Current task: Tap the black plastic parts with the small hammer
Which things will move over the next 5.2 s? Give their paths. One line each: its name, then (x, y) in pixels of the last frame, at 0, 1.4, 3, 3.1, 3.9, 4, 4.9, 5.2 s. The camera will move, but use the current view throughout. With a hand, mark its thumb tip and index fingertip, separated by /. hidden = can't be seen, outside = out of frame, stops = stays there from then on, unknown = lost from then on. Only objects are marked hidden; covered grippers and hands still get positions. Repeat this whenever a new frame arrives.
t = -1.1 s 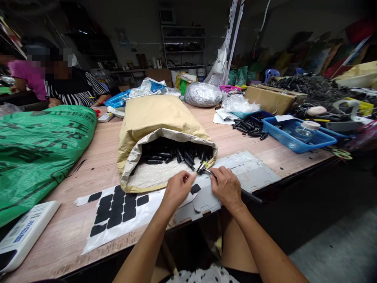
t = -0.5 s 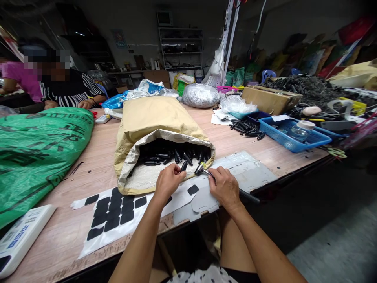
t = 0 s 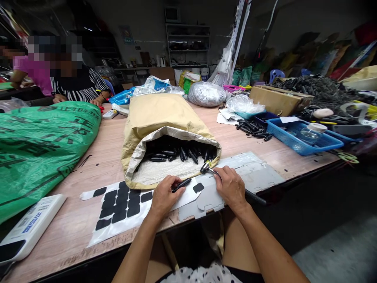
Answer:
small hammer with black handle: (230, 182) (225, 183) hidden (227, 180) (227, 181) (227, 181) (212, 194) (210, 199)
black plastic part: hidden hidden hidden hidden (175, 162) (181, 176) (180, 186) (178, 187)
right hand: (217, 175)/(214, 171) (213, 175)/(207, 169) unknown

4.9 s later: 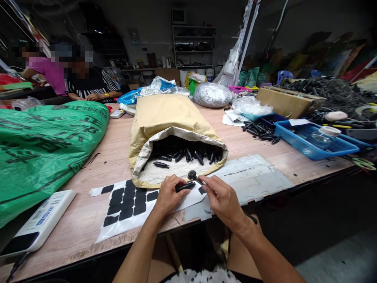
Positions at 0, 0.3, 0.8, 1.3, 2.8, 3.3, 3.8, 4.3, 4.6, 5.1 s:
small hammer with black handle: (219, 196) (217, 201) (225, 193) (234, 186) (235, 187) (235, 186) (234, 186) (234, 187) (220, 196) (221, 197)
black plastic part: (161, 165) (161, 165) (161, 165) (161, 165) (161, 165) (161, 165) (178, 168) (187, 186) stops
left hand: (188, 189)/(187, 186) (188, 189)/(186, 189) (188, 189)/(188, 186) (187, 190)/(187, 185) (202, 252)/(204, 247) (182, 169)/(181, 174) (178, 172)/(175, 166) (188, 188)/(188, 185) stops
right hand: (207, 186)/(199, 177) (204, 190)/(194, 182) (213, 184)/(205, 175) (221, 178)/(216, 173) (221, 178)/(217, 172) (221, 178)/(217, 173) (220, 179)/(217, 173) (222, 178)/(216, 172) (207, 186)/(200, 178) (208, 188)/(199, 178)

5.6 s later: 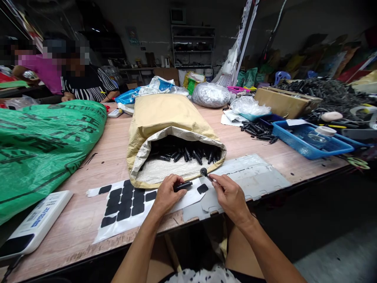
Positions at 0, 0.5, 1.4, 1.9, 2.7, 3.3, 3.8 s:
small hammer with black handle: (227, 193) (228, 193) (229, 187) (226, 191) (229, 190) (236, 190) (236, 190)
left hand: (184, 189)/(184, 184) (186, 189)/(185, 185) (186, 182)/(187, 186) (186, 187)/(186, 184) stops
right hand: (216, 182)/(209, 175) (217, 182)/(211, 175) (219, 177)/(213, 172) (213, 181)/(206, 174) (219, 180)/(211, 171) (197, 189)/(196, 178) (188, 191)/(194, 192)

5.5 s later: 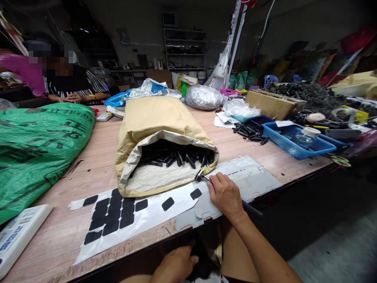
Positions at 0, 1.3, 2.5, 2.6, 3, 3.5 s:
small hammer with black handle: (226, 192) (226, 194) (212, 203) (213, 203) (228, 189) (230, 190)
right hand: (211, 182)/(211, 183) (212, 182)/(208, 177) (201, 193)/(189, 181) (202, 192)/(191, 181) (214, 179)/(209, 174) (196, 187)/(194, 180)

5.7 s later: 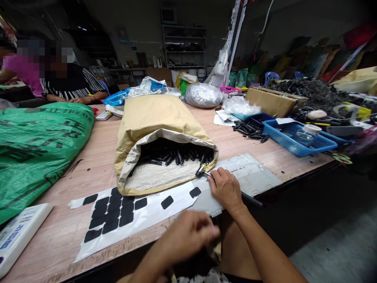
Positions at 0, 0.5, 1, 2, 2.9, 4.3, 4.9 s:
small hammer with black handle: (226, 185) (226, 184) (225, 186) (210, 203) (215, 199) (224, 187) (224, 187)
black plastic part: hidden (178, 157) (178, 191) (176, 191) (177, 190) (181, 196) (181, 195)
left hand: (211, 226)/(209, 230) (180, 162)/(176, 164) (179, 193)/(177, 190) (178, 194)/(177, 190) (178, 193)/(177, 191) (179, 194)/(180, 199) (178, 193)/(179, 198)
right hand: (210, 177)/(213, 179) (210, 176)/(213, 177) (211, 177)/(211, 176) (196, 192)/(188, 182) (202, 189)/(192, 179) (182, 203)/(186, 199) (187, 199)/(189, 189)

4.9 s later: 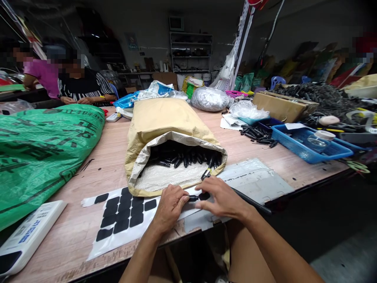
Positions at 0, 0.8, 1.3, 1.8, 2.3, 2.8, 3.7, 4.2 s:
small hammer with black handle: (236, 192) (234, 190) (233, 190) (233, 190) (233, 190) (235, 191) (223, 204) (221, 204)
black plastic part: (191, 198) (219, 267) hidden hidden hidden hidden hidden hidden
black plastic part: hidden hidden hidden (164, 159) (171, 167) (190, 190) stops
left hand: (189, 195)/(189, 201) (216, 269)/(216, 266) unknown
right hand: (198, 202)/(199, 192) (218, 182)/(219, 182) (218, 182)/(219, 182) (218, 181)/(219, 182) (218, 181)/(219, 182) (220, 181)/(217, 179) (210, 195)/(198, 184) (208, 195)/(197, 184)

